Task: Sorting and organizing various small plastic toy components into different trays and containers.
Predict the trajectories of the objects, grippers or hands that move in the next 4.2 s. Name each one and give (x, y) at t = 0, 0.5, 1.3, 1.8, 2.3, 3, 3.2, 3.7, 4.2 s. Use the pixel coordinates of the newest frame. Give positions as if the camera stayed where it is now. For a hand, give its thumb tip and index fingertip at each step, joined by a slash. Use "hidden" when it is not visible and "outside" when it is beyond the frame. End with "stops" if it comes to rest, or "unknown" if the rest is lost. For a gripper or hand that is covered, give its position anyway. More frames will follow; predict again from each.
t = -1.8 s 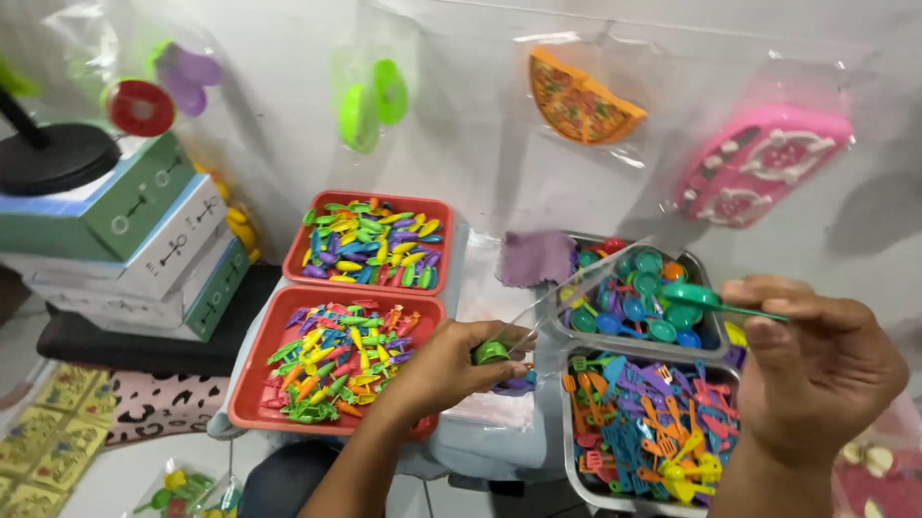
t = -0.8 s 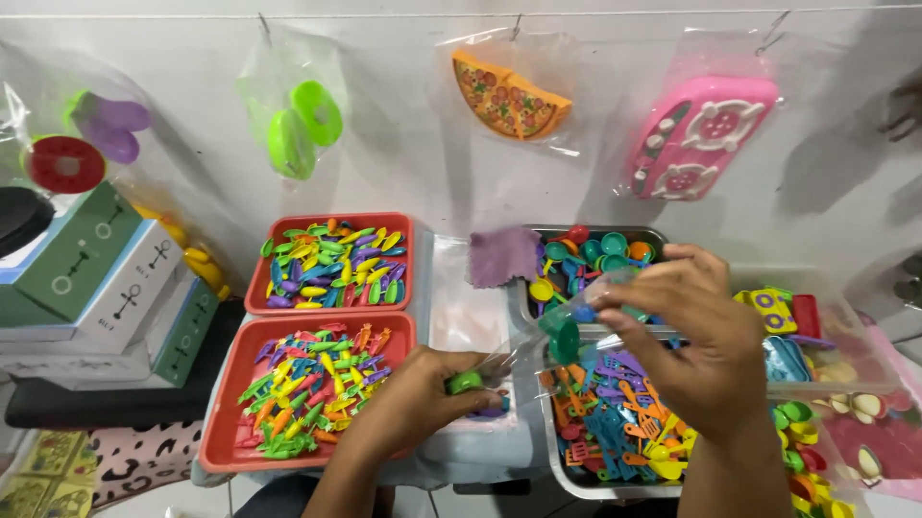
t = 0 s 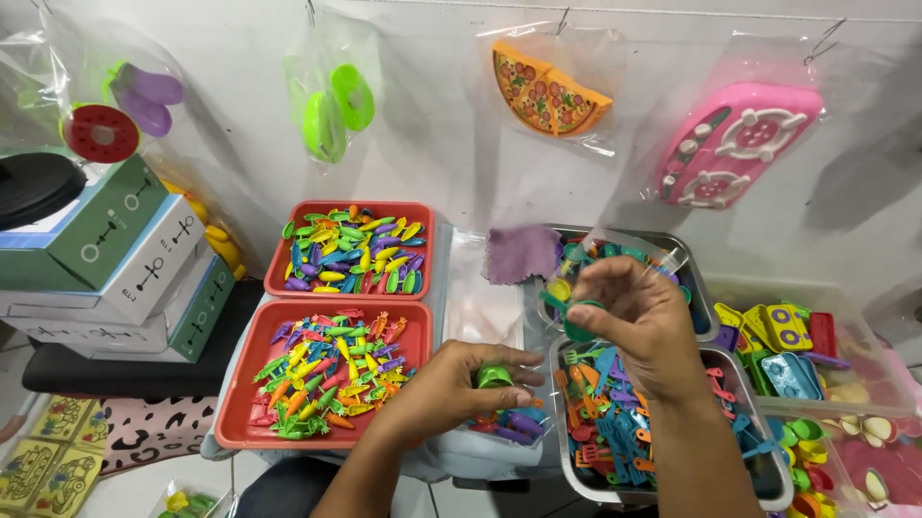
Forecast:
teal toy frying pan: (579, 321) (538, 392) (525, 334) (515, 331) (513, 338) (501, 325) (500, 330) (498, 326) (518, 338)
clear plastic bag of toy kitchen pieces: (521, 386) (510, 392) (505, 350) (498, 341) (497, 340) (489, 320) (487, 324) (484, 321) (503, 337)
left hand: (527, 404)/(539, 368) (521, 390)/(532, 359) (499, 349)/(499, 307) (491, 340)/(490, 309) (455, 304)/(475, 296) (450, 299)/(453, 284) (446, 299)/(450, 286) (444, 298)/(443, 293) (459, 319)/(423, 296)
right hand: (578, 319)/(590, 279) (553, 337)/(544, 272) (526, 337)/(523, 310) (548, 296)/(537, 287) (536, 312)/(525, 306) (548, 295)/(541, 284) (543, 300)/(545, 281) (538, 296)/(539, 281) (550, 297)/(552, 289)

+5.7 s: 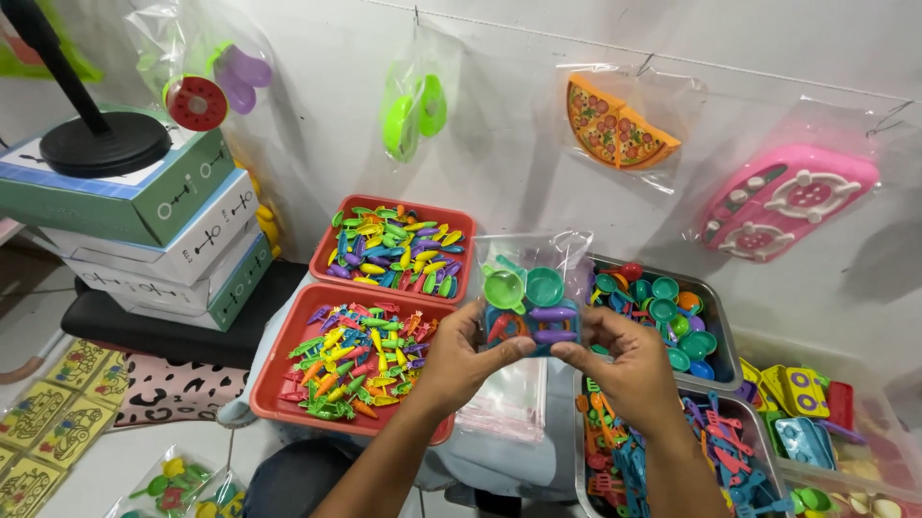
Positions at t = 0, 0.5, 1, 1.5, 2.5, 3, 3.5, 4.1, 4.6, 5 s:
teal toy frying pan: (543, 286) (542, 311) (520, 333) (487, 366) (485, 366) (504, 353) (523, 303) outside (219, 513) (210, 504)
clear plastic bag of toy kitchen pieces: (530, 302) (532, 324) (520, 348) (497, 380) (494, 382) (513, 370) (513, 321) outside outside (214, 517)
left hand: (528, 347)/(523, 315) (498, 326)/(485, 263) (471, 312)/(470, 267) (480, 314)/(480, 313) (495, 326)/(487, 322) (455, 285)/(459, 268) (519, 381)/(505, 361) outside outside outside
right hand: (556, 351)/(560, 328) (553, 371)/(550, 327) (547, 392)/(542, 363) (531, 413)/(527, 393) (530, 414)/(528, 389) (548, 403)/(543, 380) (540, 368)/(538, 342) outside outside/(375, 493) outside

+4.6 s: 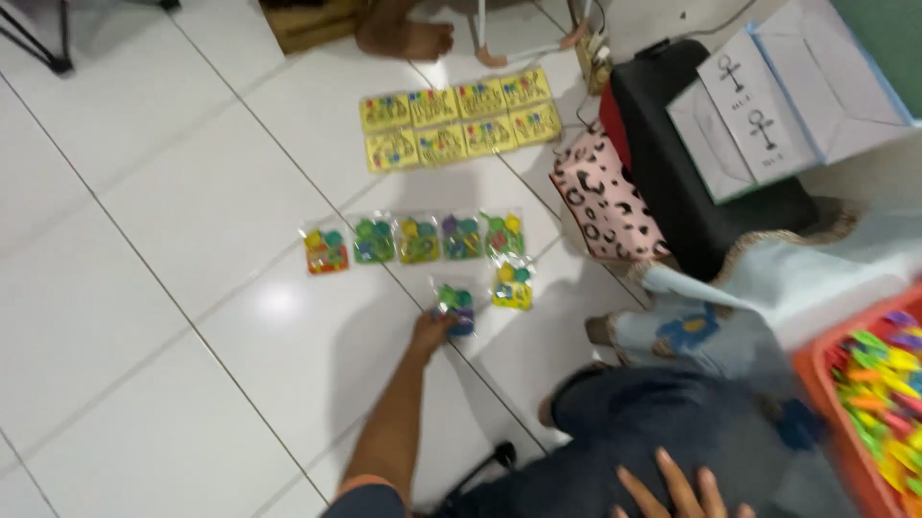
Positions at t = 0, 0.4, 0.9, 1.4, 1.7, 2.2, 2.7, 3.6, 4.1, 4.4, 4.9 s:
teal toy frying pan: (464, 298) (454, 280) (458, 275) hidden hidden hidden hidden hidden hidden hidden hidden
clear plastic bag of toy kitchen pieces: (455, 308) (449, 290) (451, 284) hidden hidden hidden hidden hidden hidden hidden hidden
left hand: (456, 321)/(452, 313) (453, 299)/(440, 299) (455, 294)/(429, 291) (595, 277)/(589, 233) outside outside unknown
right hand: (622, 501)/(631, 460) outside/(620, 496) (604, 512)/(608, 481) outside outside outside outside outside outside outside outside

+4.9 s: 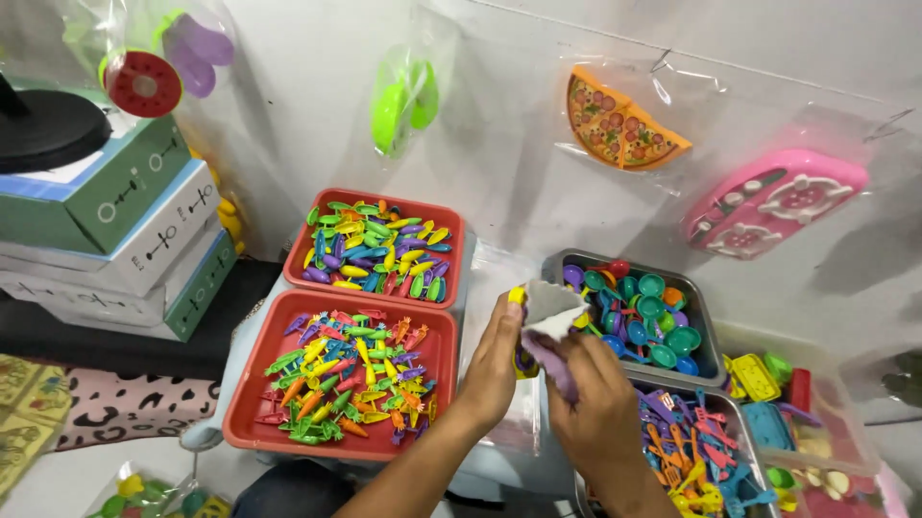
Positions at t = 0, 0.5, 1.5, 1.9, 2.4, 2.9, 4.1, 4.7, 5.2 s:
yellow toy stove with purple burners: (521, 331) (507, 308) (511, 405) (510, 393) (509, 376) (506, 362) (478, 330) (492, 304) (524, 382)
purple wiping cloth: (552, 328) (557, 342) (603, 330) (569, 335) (609, 333) (616, 330) (554, 343) (543, 355) (594, 344)
left hand: (510, 313)/(526, 290) (531, 318)/(552, 284) (552, 382)/(553, 354) (541, 335)/(561, 309) (569, 335)/(586, 322) (562, 326)/(578, 325) (491, 300)/(526, 306) (509, 300)/(517, 270) (603, 364)/(600, 356)
right hand: (553, 379)/(546, 343) (560, 403)/(554, 381) (598, 378)/(599, 341) (573, 401)/(574, 374) (608, 375)/(603, 335) (607, 374)/(605, 334) (559, 410)/(551, 360) (540, 411)/(532, 373) (584, 388)/(593, 344)

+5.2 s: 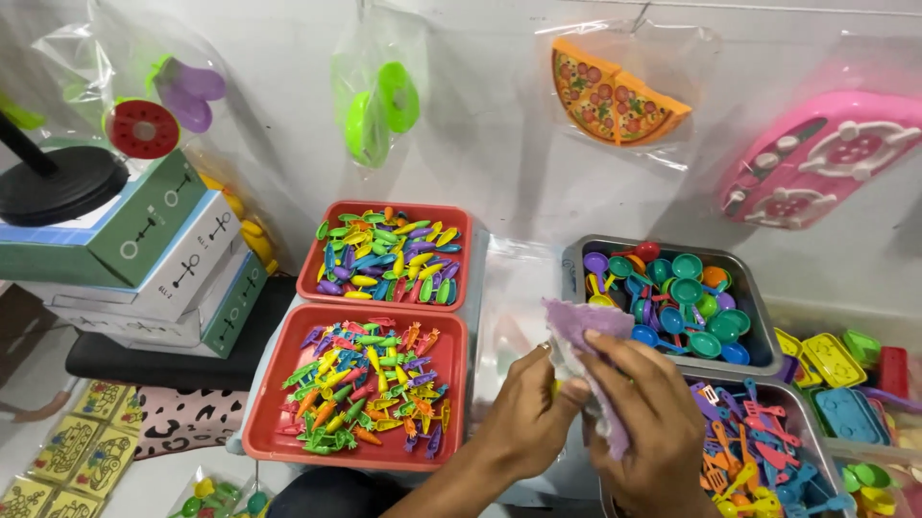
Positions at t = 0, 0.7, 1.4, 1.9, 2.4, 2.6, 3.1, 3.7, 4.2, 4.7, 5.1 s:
yellow toy stove with purple burners: (558, 386) (525, 353) (519, 326) (535, 312) (518, 321) (502, 311) (529, 323) (524, 327) (492, 320) (496, 317) (522, 341)
purple wiping cloth: (588, 353) (572, 349) (563, 352) (545, 363) (549, 364) (521, 370) (541, 379) (552, 369) (526, 380) (528, 378) (557, 371)
left hand: (582, 378)/(598, 365) (499, 323)/(512, 309) (512, 345)/(512, 317) (491, 348)/(545, 331) (470, 330)/(535, 317) (438, 314)/(517, 289) (480, 337)/(552, 311) (476, 323)/(530, 316) (449, 309)/(501, 288) (442, 295)/(522, 282) (474, 305)/(534, 305)
right hand: (582, 401)/(585, 353) (567, 397)/(559, 355) (559, 420)/(546, 352) (558, 431)/(545, 370) (548, 434)/(534, 377) (527, 432)/(515, 385) (544, 418)/(537, 377) (554, 404)/(547, 370) (528, 429)/(521, 393) (533, 434)/(523, 396) (559, 414)/(556, 361)

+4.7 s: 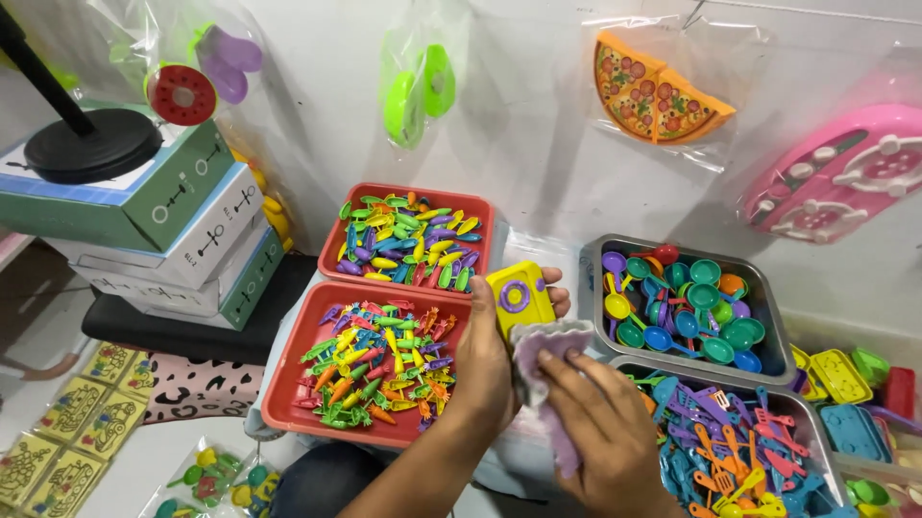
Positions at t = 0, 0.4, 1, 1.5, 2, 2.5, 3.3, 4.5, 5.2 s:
yellow toy stove with purple burners: (521, 305) (543, 331) (577, 322) (533, 306) (590, 309) (593, 342) (591, 357) (575, 333) (590, 322)
purple wiping cloth: (547, 368) (577, 364) (608, 370) (642, 348) (593, 351) (607, 358) (620, 349) (621, 357) (594, 374)
left hand: (470, 279)/(548, 272) (499, 291)/(557, 297) (580, 334)/(579, 297) (515, 289)/(538, 278) (547, 317)/(583, 322) (565, 330)/(586, 342) (578, 340)/(608, 366) (539, 311)/(567, 324) (561, 332)/(572, 325)
right hand: (550, 424)/(542, 386) (576, 406)/(577, 353) (612, 375)/(610, 352) (669, 333)/(652, 318) (594, 383)/(592, 342) (608, 385)/(598, 352) (621, 372)/(618, 335) (622, 383)/(615, 351) (588, 407)/(582, 365)

